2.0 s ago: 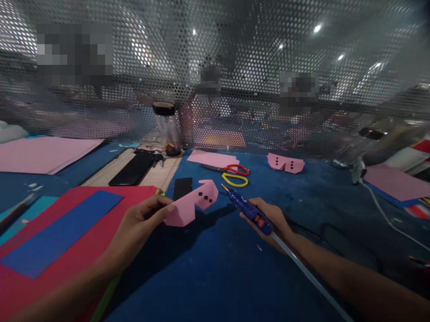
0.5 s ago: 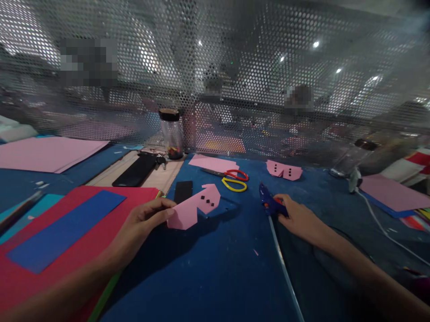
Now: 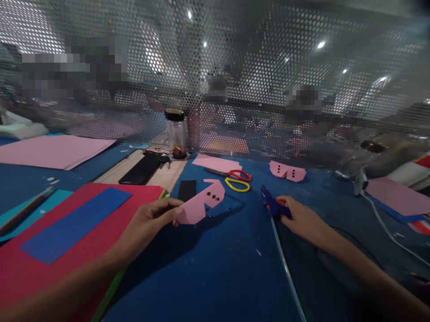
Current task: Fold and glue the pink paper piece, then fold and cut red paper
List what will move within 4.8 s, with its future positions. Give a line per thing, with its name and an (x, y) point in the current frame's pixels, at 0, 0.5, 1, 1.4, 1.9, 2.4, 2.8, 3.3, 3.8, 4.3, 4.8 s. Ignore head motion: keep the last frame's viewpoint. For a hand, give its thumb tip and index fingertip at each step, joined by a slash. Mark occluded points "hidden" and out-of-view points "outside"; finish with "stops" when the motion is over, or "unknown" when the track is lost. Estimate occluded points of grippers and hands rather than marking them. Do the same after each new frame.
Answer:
pink folded paper piece with black dots: (200, 202) (199, 194) (194, 187) (200, 190) (203, 197) (206, 201) stops
blue hot glue gun: (272, 204) (284, 196) (254, 216) (250, 222) (228, 231) stops
left hand: (184, 208)/(187, 212) (186, 206)/(188, 206) (186, 207)/(183, 200) (185, 210)/(184, 207) (185, 211)/(185, 211) (185, 211)/(186, 214) stops
right hand: (285, 214)/(276, 201) (277, 205)/(277, 199) (252, 228)/(250, 221) (247, 235)/(246, 233) (229, 247)/(227, 242) (223, 246)/(228, 240) (223, 249)/(229, 244) (223, 249)/(229, 244) (225, 248)/(229, 245) (223, 248)/(232, 246) (222, 246)/(235, 245)

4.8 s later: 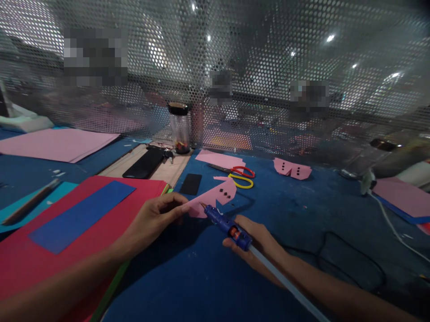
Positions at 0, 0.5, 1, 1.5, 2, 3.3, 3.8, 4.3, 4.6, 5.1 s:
pink folded paper piece with black dots: (211, 198) (211, 197) (209, 196) (188, 173) (185, 171) (187, 172) stops
blue hot glue gun: (228, 227) (228, 227) (235, 220) (243, 205) (243, 205) (246, 223) (242, 221) (241, 221) stops
left hand: (190, 206)/(190, 210) (189, 206)/(190, 210) (190, 204)/(189, 210) (174, 185)/(172, 188) (169, 185)/(167, 186) (170, 185)/(169, 186) stops
right hand: (225, 241)/(238, 241) (225, 241)/(239, 241) (227, 238)/(228, 232) (236, 219)/(235, 220) (237, 219)/(238, 220) (245, 239)/(247, 240) (242, 237)/(245, 238) stops

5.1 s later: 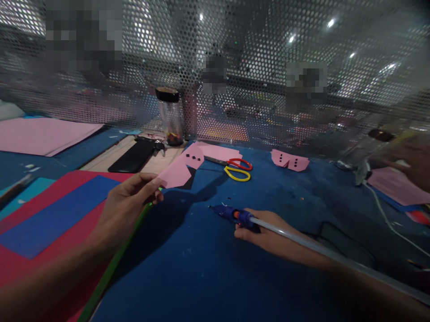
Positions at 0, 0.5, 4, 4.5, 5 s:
pink folded paper piece with black dots: (181, 166) hidden (207, 193) stops
blue hot glue gun: (235, 216) (240, 213) (231, 231) stops
tiny black paper square: (209, 207) (210, 203) (196, 199) stops
right hand: (235, 231)/(243, 232) (239, 230)/(243, 230) (236, 244)/(228, 233) unknown

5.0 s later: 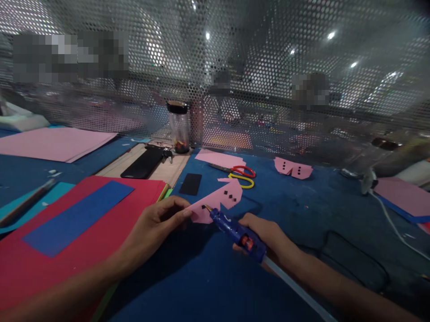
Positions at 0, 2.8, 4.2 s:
right hand: (242, 249)/(233, 236) (240, 246)/(238, 238) (235, 244)/(242, 238)

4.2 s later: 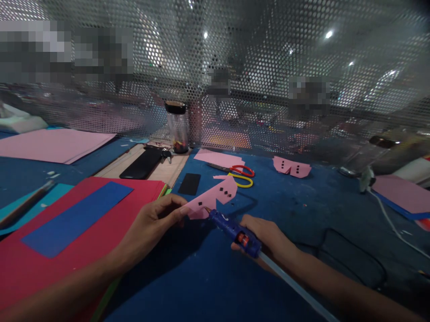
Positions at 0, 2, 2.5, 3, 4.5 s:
pink folded paper piece with black dots: (211, 198) hidden (188, 174) (190, 175) (196, 182)
blue hot glue gun: (235, 233) (262, 201) (258, 210) (256, 210) (257, 217)
tiny black paper square: (200, 204) hidden (178, 179) (179, 181) (187, 186)
right hand: (234, 242)/(241, 237) (258, 215)/(256, 219) (259, 222)/(265, 232) (257, 223)/(259, 226) (254, 232)/(254, 231)

